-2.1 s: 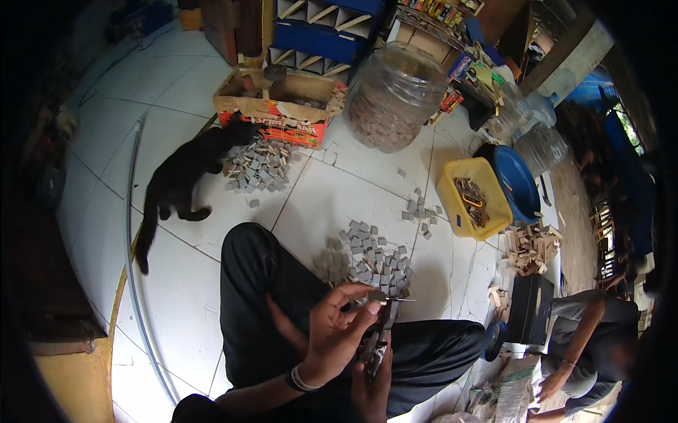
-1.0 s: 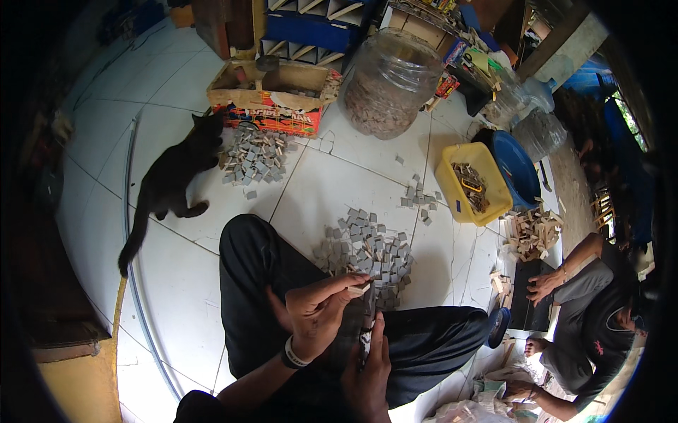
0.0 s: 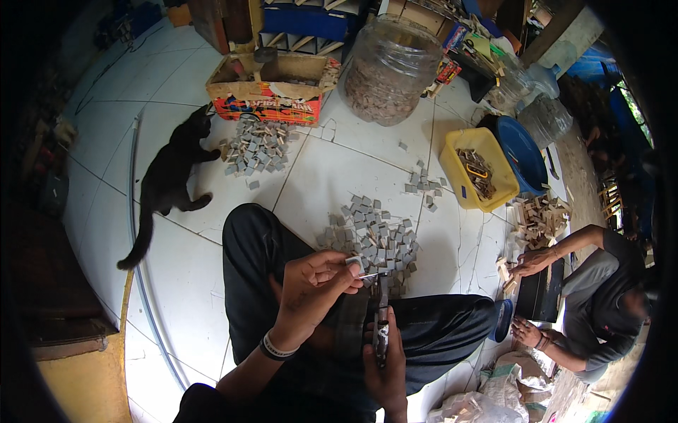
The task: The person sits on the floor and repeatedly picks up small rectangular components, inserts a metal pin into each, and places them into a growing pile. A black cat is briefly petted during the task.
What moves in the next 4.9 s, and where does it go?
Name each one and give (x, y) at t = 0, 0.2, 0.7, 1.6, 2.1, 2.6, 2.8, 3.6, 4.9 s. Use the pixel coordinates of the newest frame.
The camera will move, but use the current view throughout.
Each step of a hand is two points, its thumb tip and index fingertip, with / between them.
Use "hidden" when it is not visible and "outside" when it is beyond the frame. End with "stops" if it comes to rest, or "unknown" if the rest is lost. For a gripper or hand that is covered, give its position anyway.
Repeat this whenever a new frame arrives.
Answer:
metal pliers: (381, 319) (382, 319) (382, 316) (363, 322) (363, 309) (349, 311) (353, 313) stops
small grey rectangular component: (355, 265) (356, 268) (357, 264) (365, 275) (355, 265) (345, 251) (348, 246) (340, 258) (336, 276)
left hand: (356, 267)/(356, 263) (357, 269)/(355, 263) (349, 264)/(360, 257) (353, 289)/(365, 286) (344, 266)/(358, 265) (340, 255)/(349, 252) (344, 247)/(351, 250) (339, 263)/(348, 257) (334, 284)/(340, 275)
right hand: (370, 347)/(390, 308) (370, 344)/(391, 308) (367, 345)/(384, 310) (352, 349)/(358, 317) (356, 348)/(364, 311) (339, 346)/(348, 308) (343, 348)/(351, 309) (349, 355)/(356, 312) (346, 347)/(342, 321)

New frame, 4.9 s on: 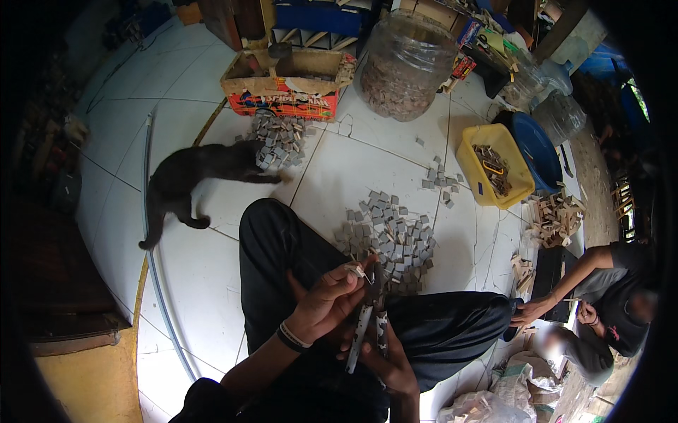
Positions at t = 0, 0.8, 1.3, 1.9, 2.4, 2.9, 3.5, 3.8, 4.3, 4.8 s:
metal pliers: (373, 312) (382, 327) (393, 318) (393, 330) (390, 326) (405, 307) (409, 314) (403, 311) (404, 314) (403, 318)
black cat: (189, 172) (189, 172) (189, 172) (189, 172) (144, 266) (160, 218) stops
small grey rectangular component: (355, 271) (378, 290) hidden hidden hidden hidden hidden hidden hidden hidden
small brown scrap: (284, 178) (284, 178) (284, 178) (284, 178) (284, 178) (284, 178) (284, 178) (284, 178) (259, 187) (236, 196)
left hand: (352, 279)/(358, 270) (372, 293)/(382, 289) (369, 272)/(371, 271) (333, 195)/(334, 174) (193, 284)/(174, 272) (343, 237)/(342, 228) (373, 214)/(380, 208) (373, 219)/(377, 211) (281, 172)/(273, 165) (238, 204)/(229, 207)
right hand: (363, 343)/(359, 317) (344, 354)/(347, 354) (373, 336)/(369, 327) (394, 335)/(386, 320) (386, 334)/(379, 319) (399, 322)/(393, 307) (392, 340)/(390, 324) (387, 336)/(385, 321) (392, 337)/(388, 320) (394, 337)/(388, 321)

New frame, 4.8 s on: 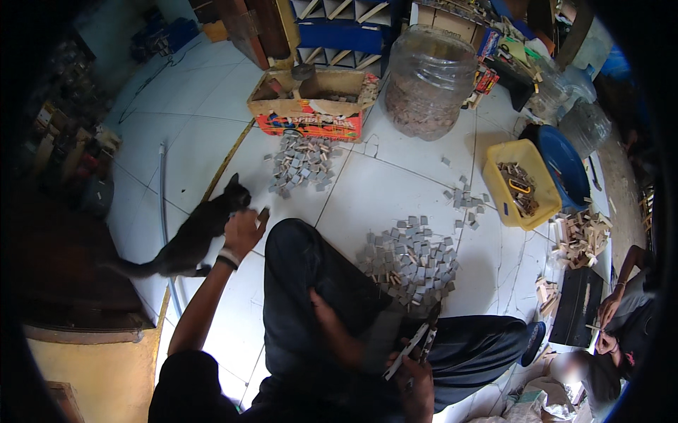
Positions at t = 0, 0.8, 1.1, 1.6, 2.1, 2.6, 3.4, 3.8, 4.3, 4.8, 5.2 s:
metal pliers: (418, 341) (418, 338) (418, 335) (421, 336) (441, 294) (437, 305) (434, 293) (443, 306) (424, 320) (413, 319) (413, 320)
black cat: (198, 236) (198, 236) (198, 236) (198, 236) (185, 227) (205, 273) hidden hidden hidden hidden hidden
small grey rectangular component: hidden hidden hidden hidden hidden hidden hidden hidden (391, 224) (394, 273) (395, 278)
small brown scrap: (263, 215) (252, 203) (249, 211) (225, 303) (215, 384) (215, 384) hidden hidden hidden hidden hidden
left hand: (266, 222)/(257, 224) (257, 206)/(255, 209) (254, 214)/(253, 215) (238, 285)/(237, 289) (210, 256)/(198, 235) (194, 289)/(199, 289) (241, 367)/(240, 368) (346, 213)/(344, 211) (396, 226)/(395, 224) (391, 280)/(393, 268) (388, 287)/(393, 273)
right hand: (407, 359)/(405, 342) (406, 358)/(402, 341) (407, 355)/(401, 340) (414, 357)/(415, 337) (436, 313)/(430, 302) (430, 317)/(424, 310) (423, 311)/(417, 302) (432, 316)/(433, 304) (407, 348)/(424, 321) (394, 360)/(417, 324) (397, 362)/(421, 324)

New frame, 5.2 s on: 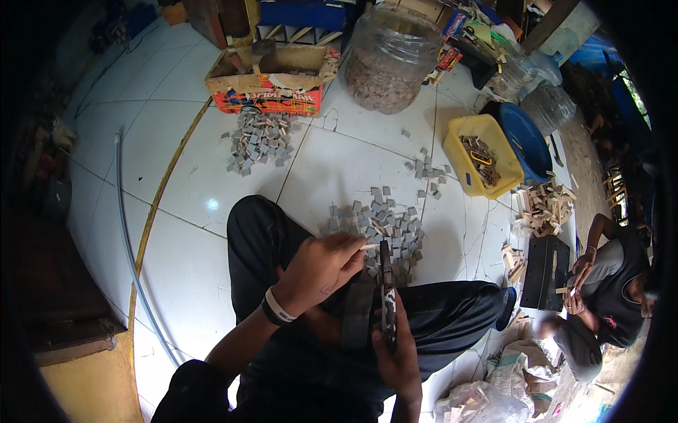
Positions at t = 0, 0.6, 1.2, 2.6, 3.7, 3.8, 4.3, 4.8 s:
metal pliers: (387, 290) (383, 290) (376, 286) (369, 289) (349, 306) (342, 308) (339, 311) (370, 302)
small grey rectangular component: (366, 246) (366, 245) (358, 240) (343, 233) (318, 242) (305, 250) (321, 266) (358, 245)
left hand: (359, 256)/(363, 242) (369, 249)/(374, 237) (360, 245)/(364, 231) (343, 231)/(349, 235) (327, 261)/(339, 248) (322, 269)/(335, 250) (328, 281)/(342, 257) (350, 256)/(363, 237)
right hand: (376, 333)/(395, 293) (371, 332)/(391, 294) (363, 333)/(380, 291) (361, 328)/(377, 290) (346, 349)/(351, 301) (341, 349)/(353, 302) (344, 354)/(358, 306) (358, 345)/(372, 305)

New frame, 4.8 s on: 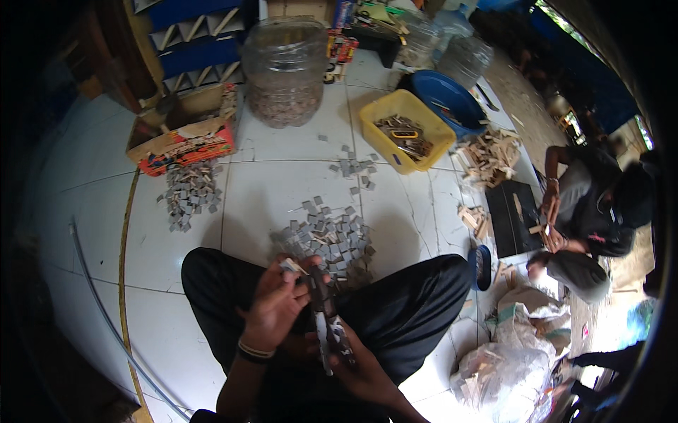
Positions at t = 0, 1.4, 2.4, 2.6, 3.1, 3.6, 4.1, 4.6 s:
metal pliers: (325, 315) (327, 310) (321, 308) (313, 307) (356, 295) (367, 294) (364, 292) (357, 290)
small grey rectangular component: (290, 266) (297, 279) (296, 274) (293, 272) (312, 254) (306, 215) hidden hidden
left hand: (285, 280)/(293, 257) (299, 285)/(301, 273) (298, 282)/(301, 268) (297, 280)/(297, 261) (315, 254)/(311, 250) (313, 214)/(313, 208) (187, 166)/(172, 159) (148, 131)/(150, 129)
right hand: (328, 358)/(330, 317) (325, 345)/(305, 342) (308, 343)/(299, 344) (302, 337)/(305, 336) (346, 309)/(331, 303) (370, 307)/(357, 298) (365, 306)/(354, 297) (349, 306)/(339, 294)

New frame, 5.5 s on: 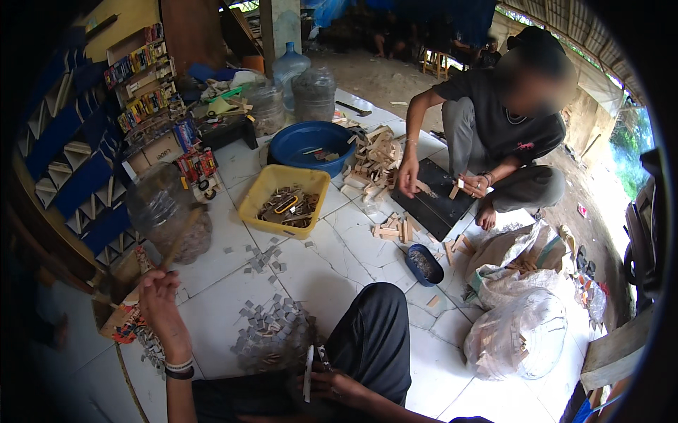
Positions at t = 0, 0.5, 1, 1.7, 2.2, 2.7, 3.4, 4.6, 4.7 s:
metal pliers: (314, 363) (317, 362) (319, 359) (327, 358) (310, 344) (261, 355) (264, 384) stops
small grey rectangular component: hidden hidden hidden hidden (243, 323) (221, 345) (217, 367) stops
wooden stick tool: (181, 239) (311, 216) (341, 222) hidden hidden hidden hidden hidden hidden
left hand: (146, 280)/(160, 276) (269, 243)/(292, 248) (311, 217)/(330, 227) (255, 314)/(251, 309) (244, 322)/(240, 318) (227, 347)/(222, 338) (221, 369)/(214, 359) stops
right hand: (310, 373)/(301, 371) (312, 373)/(301, 374) (318, 375)/(309, 367) (328, 374)/(322, 361) (317, 374)/(312, 369) (281, 389)/(276, 363) (286, 412)/(267, 380) (283, 418)/(268, 383) (284, 417)/(269, 382)

